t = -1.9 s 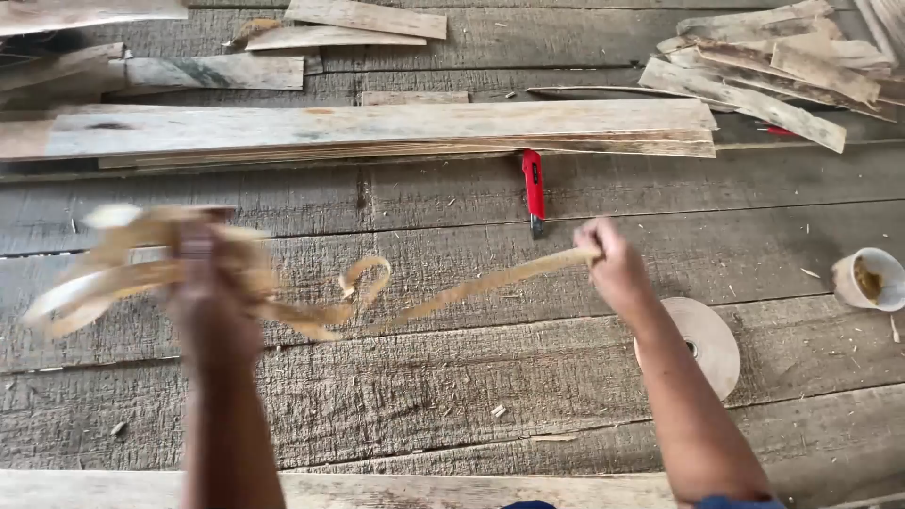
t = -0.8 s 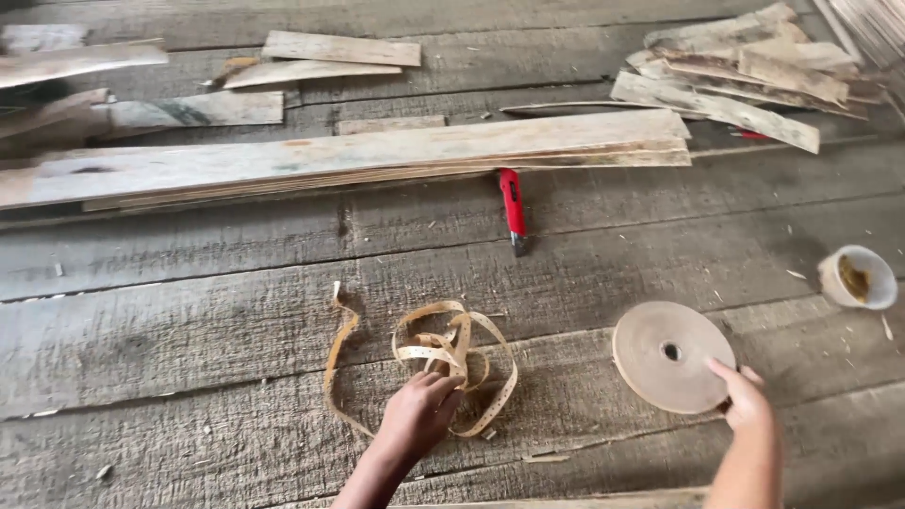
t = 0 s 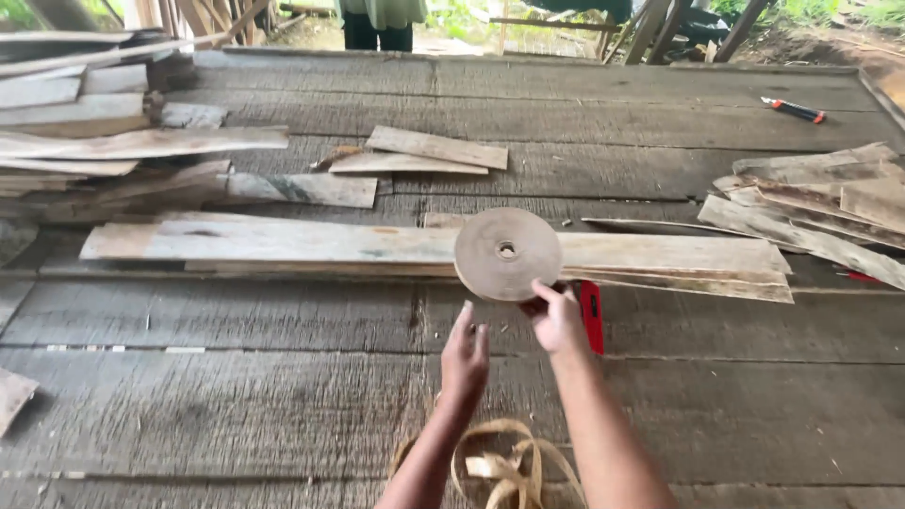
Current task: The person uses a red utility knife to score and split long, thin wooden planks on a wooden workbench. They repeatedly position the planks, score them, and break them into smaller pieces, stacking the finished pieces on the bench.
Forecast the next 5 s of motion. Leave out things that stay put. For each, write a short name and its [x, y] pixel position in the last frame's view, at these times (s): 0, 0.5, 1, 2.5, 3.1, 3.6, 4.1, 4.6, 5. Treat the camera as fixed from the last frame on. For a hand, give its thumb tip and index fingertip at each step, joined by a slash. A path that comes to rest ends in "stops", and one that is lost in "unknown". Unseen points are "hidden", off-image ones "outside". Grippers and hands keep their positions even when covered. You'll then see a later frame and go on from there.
left hand: [483, 329]/[470, 303] [494, 296]/[456, 281] outside outside outside outside outside outside outside
right hand: [530, 273]/[540, 269] [580, 296]/[588, 291] outside outside outside outside outside outside outside

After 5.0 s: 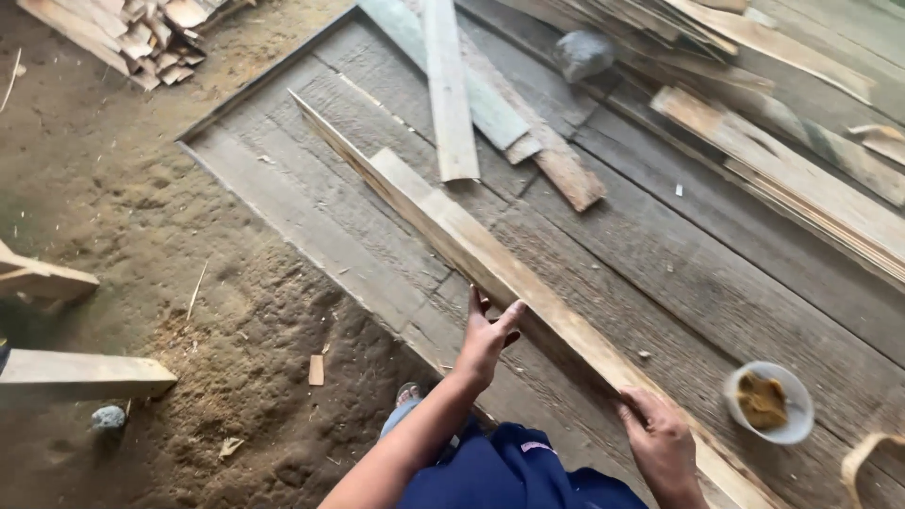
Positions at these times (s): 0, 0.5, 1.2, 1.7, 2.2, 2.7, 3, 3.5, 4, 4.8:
thin plank with dark brown patch: [516, 308] [508, 265] [582, 137] [490, 307] [437, 337] [430, 333] [432, 334] [417, 349] [418, 358] [402, 355]
thin plank with brown speckles: [608, 361] [608, 361] [608, 361] [608, 361] [608, 361] [608, 361] [608, 361] [608, 361] [608, 361] [769, 441]
left hand: [519, 302]/[489, 283] [522, 274]/[518, 272] [521, 165]/[521, 155] [494, 353]/[488, 367] [429, 316]/[433, 291] [406, 297]/[401, 280] [413, 310]/[400, 276] [433, 341]/[439, 306] [435, 344]/[436, 310] [461, 348]/[459, 317]
right hand: [617, 409]/[621, 391] [643, 359]/[656, 342] [644, 373]/[671, 330] [570, 391]/[575, 365] [538, 414]/[543, 384] [533, 414]/[537, 390] [527, 422]/[539, 393] [548, 457]/[568, 417] [546, 455]/[568, 421] [643, 449]/[683, 405]

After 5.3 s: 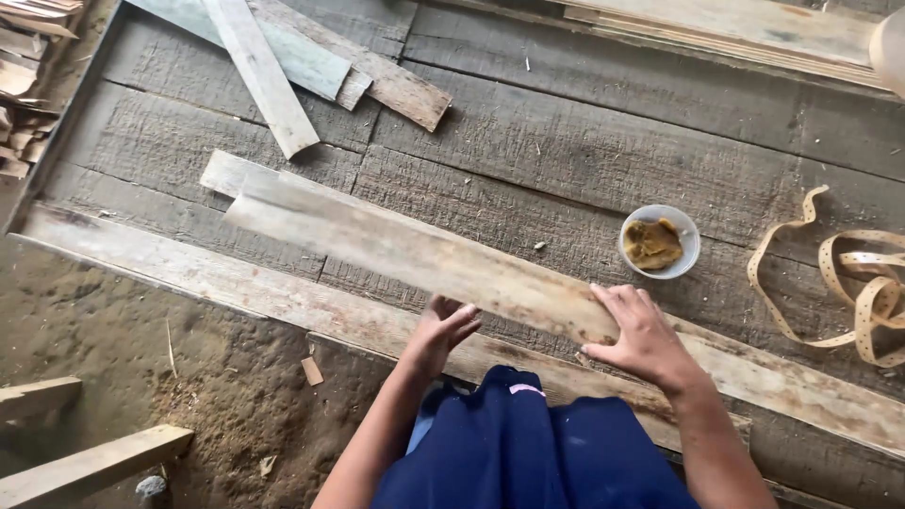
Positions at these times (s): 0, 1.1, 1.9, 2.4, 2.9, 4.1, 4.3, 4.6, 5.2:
thin plank with brown speckles: [587, 311] outside outside outside outside outside outside outside outside
left hand: [477, 304]/[462, 301] [384, 368]/[395, 333] [605, 361]/[597, 356] [739, 393]/[752, 380] outside [872, 452]/[870, 441] [871, 462]/[872, 449] [831, 457]/[842, 440] [835, 465]/[858, 463]
right hand: [586, 353]/[592, 289] [638, 454]/[636, 418] [896, 483]/[857, 466] outside outside outside outside outside outside

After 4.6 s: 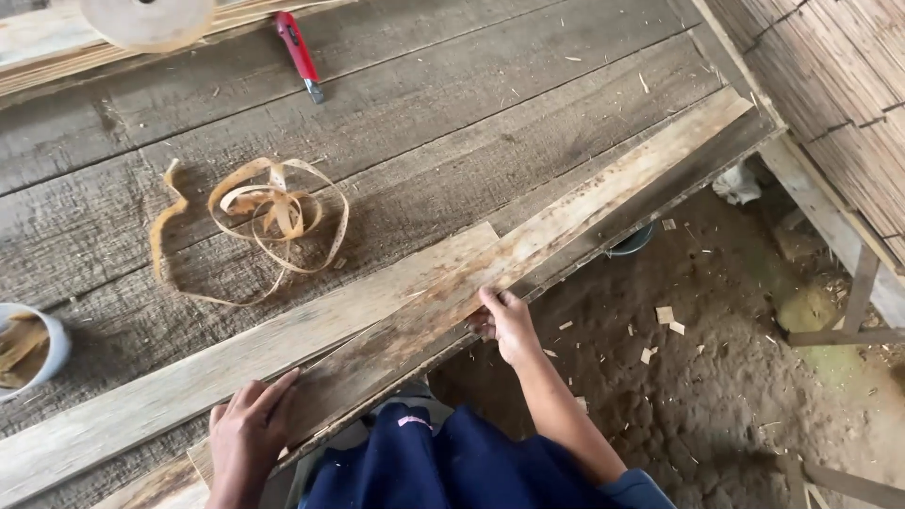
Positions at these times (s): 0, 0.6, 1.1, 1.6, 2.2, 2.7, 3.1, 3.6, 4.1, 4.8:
thin plank with brown speckles: [488, 271] [524, 278] [494, 298] [498, 298] [514, 288] [526, 275] [522, 283] [595, 225] [613, 214] [586, 233]
left hand: [294, 395]/[294, 372] [328, 383]/[334, 368] [269, 433]/[261, 428] [273, 426]/[269, 438] [283, 423]/[267, 422] [344, 403]/[330, 378] [391, 379]/[405, 345] [452, 320]/[427, 305] [446, 329]/[425, 309] [453, 319]/[436, 314]
right hand: [480, 289]/[480, 297] [449, 322]/[442, 297] [430, 324]/[436, 312] [432, 325]/[441, 317] [448, 334]/[443, 314] [440, 339]/[444, 309] [510, 277]/[511, 268] [619, 198]/[619, 187] [628, 197]/[629, 185] [601, 166]/[603, 163]

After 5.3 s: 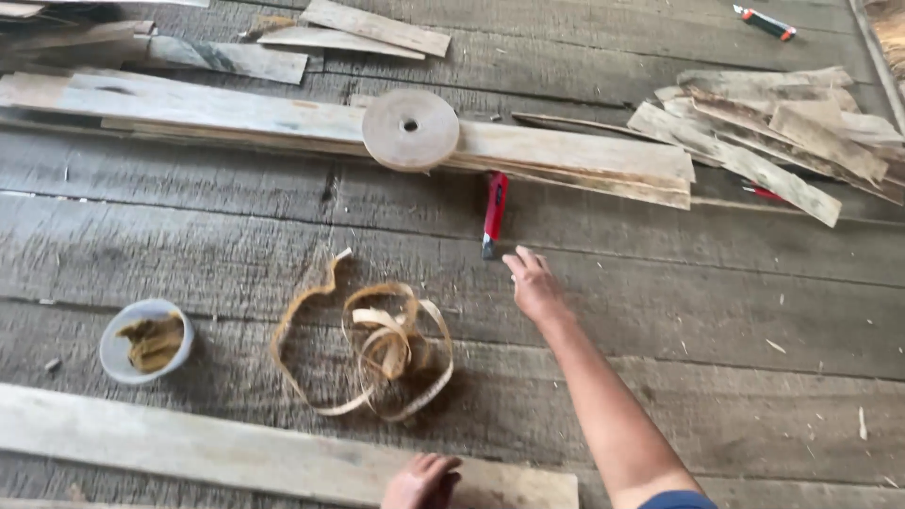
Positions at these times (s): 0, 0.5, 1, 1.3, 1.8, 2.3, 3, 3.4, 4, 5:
red utility knife: [495, 212] [506, 230] [509, 424] outside outside outside outside outside outside outside
left hand: [459, 474]/[458, 462] [484, 325]/[486, 291] [450, 463]/[457, 444] outside outside outside outside outside outside outside
right hand: [519, 277]/[504, 258] [509, 232]/[495, 225] [502, 430]/[505, 418] outside outside outside outside outside outside outside

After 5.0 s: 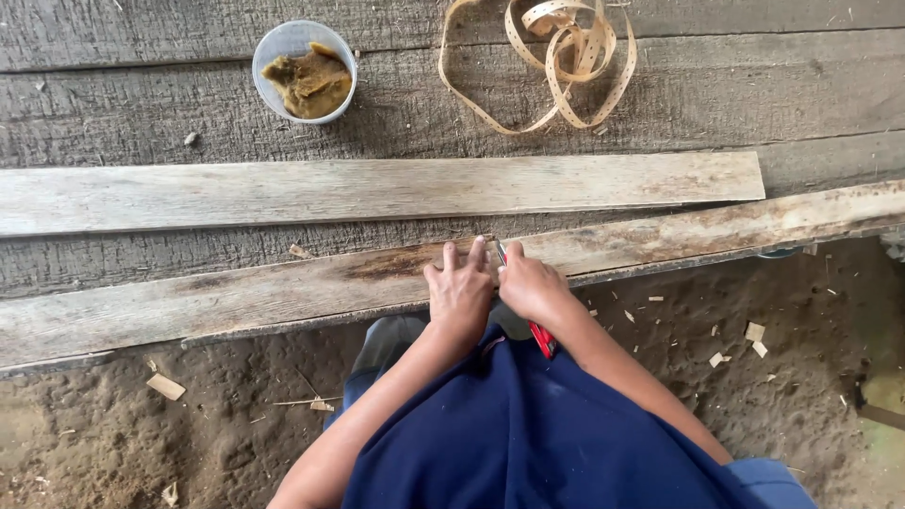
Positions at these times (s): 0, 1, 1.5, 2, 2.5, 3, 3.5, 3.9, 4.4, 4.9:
thin plank with brown speckles: [672, 236] [681, 234] [674, 236] [671, 239] [667, 240] [679, 239] [693, 241] [705, 239] [746, 243] [745, 240]
red utility knife: [526, 300] [527, 309] [519, 302] [525, 297] [522, 308] [547, 339] [534, 243] [552, 228] [560, 237] [541, 231]
left hand: [479, 284]/[483, 258] [474, 279]/[483, 257] [474, 280]/[484, 256] [478, 280]/[484, 256] [487, 278]/[481, 257] [496, 292]/[478, 270] [478, 271]/[481, 252] [506, 246]/[500, 261] [509, 246]/[510, 264] [527, 242]/[513, 260]
right hand: [504, 269]/[512, 263] [511, 280]/[519, 276] [502, 271]/[511, 268] [501, 266]/[510, 261] [501, 277]/[512, 271] [521, 310]/[520, 309] [526, 258]/[525, 241] [545, 249]/[544, 239] [552, 259]/[550, 246] [535, 248]/[537, 236]

